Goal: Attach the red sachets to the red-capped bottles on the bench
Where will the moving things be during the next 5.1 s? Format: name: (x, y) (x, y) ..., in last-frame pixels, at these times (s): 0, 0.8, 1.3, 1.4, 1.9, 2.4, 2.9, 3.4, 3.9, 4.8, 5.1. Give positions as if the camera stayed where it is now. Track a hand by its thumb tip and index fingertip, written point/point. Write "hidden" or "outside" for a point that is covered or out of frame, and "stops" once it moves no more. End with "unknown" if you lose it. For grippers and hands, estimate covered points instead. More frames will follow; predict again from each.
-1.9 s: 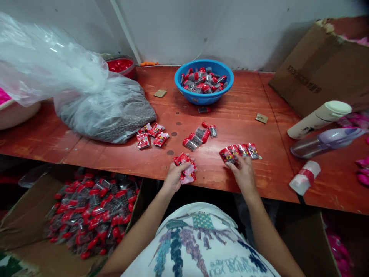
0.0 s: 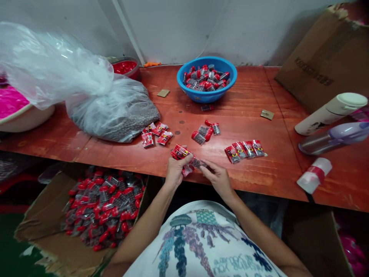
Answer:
bunch of red sachets: (182, 158) (187, 159) (187, 159) (187, 158) (197, 157) (195, 162) (191, 162) stops
red-capped bottle: (197, 162) (199, 164) (202, 160) (205, 158) (218, 152) (218, 154) (211, 160) (209, 164) stops
left hand: (193, 155)/(186, 147) (199, 160)/(194, 147) (195, 153)/(190, 150) (194, 149)/(190, 149) (206, 154)/(203, 147) (202, 155)/(199, 154) (195, 152)/(194, 152) (195, 152)/(194, 151) (196, 152)/(194, 152) (203, 162)/(196, 149) (203, 160)/(196, 148)
right hand: (202, 169)/(199, 160) (206, 167)/(202, 162) (207, 165)/(205, 160) (211, 162)/(208, 158) (212, 159)/(216, 154) (212, 159)/(218, 152) (210, 166)/(211, 156) (208, 169)/(208, 159) stops

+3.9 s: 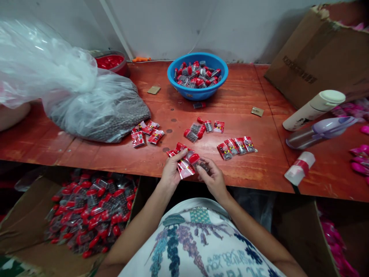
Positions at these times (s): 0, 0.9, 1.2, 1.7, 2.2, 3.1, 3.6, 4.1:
bunch of red sachets: (182, 159) (180, 159) (182, 160) (180, 160) (183, 162) (187, 163) (186, 163) (189, 167)
left hand: (188, 151)/(186, 150) (194, 160)/(188, 148) (194, 159)/(188, 147) (194, 163)/(188, 146) (196, 161)/(190, 148) (199, 162)/(194, 160) (197, 161)/(195, 156) (201, 164)/(200, 160)
right hand: (199, 168)/(199, 158) (200, 169)/(197, 157) (200, 170)/(197, 157) (199, 170)/(196, 159) (198, 169)/(200, 165) (199, 170)/(199, 157) (206, 163)/(204, 153) (206, 163)/(204, 160)

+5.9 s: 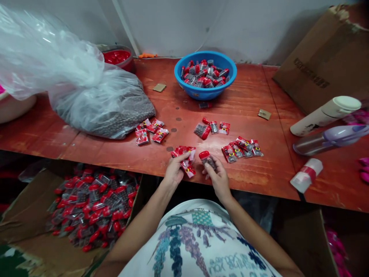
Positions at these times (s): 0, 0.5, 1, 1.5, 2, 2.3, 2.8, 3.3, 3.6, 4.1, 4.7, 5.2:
bunch of red sachets: (184, 159) (185, 160) (186, 161) (187, 162) (185, 161) (185, 160) (186, 160) (188, 160) (189, 160) (190, 162) (188, 163) (192, 162)
left hand: (191, 154)/(189, 152) (191, 155)/(189, 154) (191, 152)/(190, 152) (192, 153)/(190, 152) (193, 154)/(189, 152) (194, 154)/(190, 154) (196, 156)/(193, 156) (200, 168)/(194, 152) (200, 163)/(194, 155) (203, 166)/(197, 160) (200, 163)/(195, 158) (205, 167)/(198, 151)
right hand: (207, 165)/(208, 155) (205, 167)/(207, 155) (208, 168)/(209, 156) (207, 168)/(208, 155) (205, 170)/(204, 157) (204, 171)/(203, 157) (205, 172)/(203, 158) (206, 169)/(205, 165) (205, 170)/(207, 164) (204, 169)/(205, 165) (205, 171)/(205, 158) (206, 171)/(207, 154)

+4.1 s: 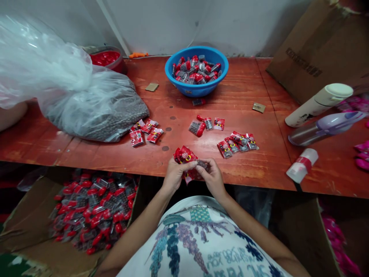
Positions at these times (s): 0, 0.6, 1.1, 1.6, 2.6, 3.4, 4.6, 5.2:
bunch of red sachets: (184, 160) (182, 161) (186, 160) (189, 165) (177, 161) (177, 158) (181, 159) (180, 157)
red-capped bottle: (200, 164) (197, 161) (196, 159) (216, 148) (243, 151) stops
red-capped bottle: (197, 129) (197, 129) (197, 129) (197, 129) (197, 129) (193, 153) (196, 161) (196, 161)
left hand: (197, 163)/(191, 158) (194, 160)/(190, 156) (199, 164)/(192, 149) (196, 159)/(194, 152) (180, 154)/(180, 151) (177, 150)/(175, 148) (188, 154)/(185, 152) (190, 156)/(184, 154)
right hand: (199, 166)/(200, 162) (200, 168)/(199, 155) (200, 168)/(201, 151) (219, 156)/(221, 148) (185, 151)/(179, 145) (195, 151)/(190, 148) (194, 161)/(194, 156) (193, 163)/(192, 158)

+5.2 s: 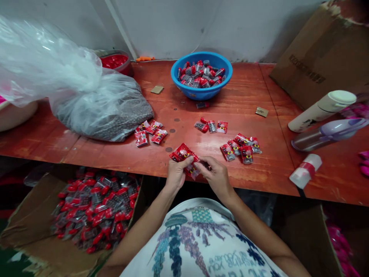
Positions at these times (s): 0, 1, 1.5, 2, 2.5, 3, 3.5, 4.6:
left hand: (194, 158)/(188, 155) (194, 160)/(188, 154) (195, 160)/(191, 157) (195, 158)/(191, 158) (187, 151)/(188, 152) (196, 161)/(192, 153) (197, 160)/(195, 157) (197, 158)/(192, 157)
right hand: (197, 165)/(196, 159) (198, 164)/(200, 156) (200, 164)/(200, 158) (200, 166)/(199, 160) (201, 165)/(198, 155) (200, 165)/(201, 159) (201, 165)/(199, 156) (201, 165)/(204, 150)

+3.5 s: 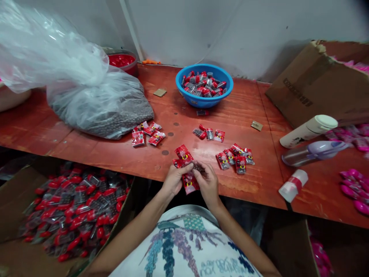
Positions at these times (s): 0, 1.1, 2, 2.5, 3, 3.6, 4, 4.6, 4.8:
bunch of red sachets: (185, 167) (184, 163) (185, 163) (177, 158) (175, 155) (170, 155) (168, 154) (173, 156) (174, 157)
red-capped bottle: (195, 165) (196, 163) (221, 161) stops
red-capped bottle: (199, 133) (199, 133) (199, 133) (199, 133) (199, 133) (195, 134) (187, 158) (193, 162) (192, 160)
left hand: (193, 166)/(192, 162) (194, 164)/(189, 162) (188, 155)/(188, 149) (183, 156)/(182, 150) (184, 156)/(181, 151) (176, 152)/(173, 150) (172, 150)/(169, 148) (178, 151)/(175, 149) (180, 152)/(177, 150)
right hand: (196, 171)/(196, 162) (197, 171)/(201, 157) (195, 170)/(195, 162) (187, 160)/(186, 157) (182, 149)/(181, 150) (195, 139)/(195, 135) (189, 162)/(186, 155) (189, 167)/(191, 153) (189, 165)/(191, 158)

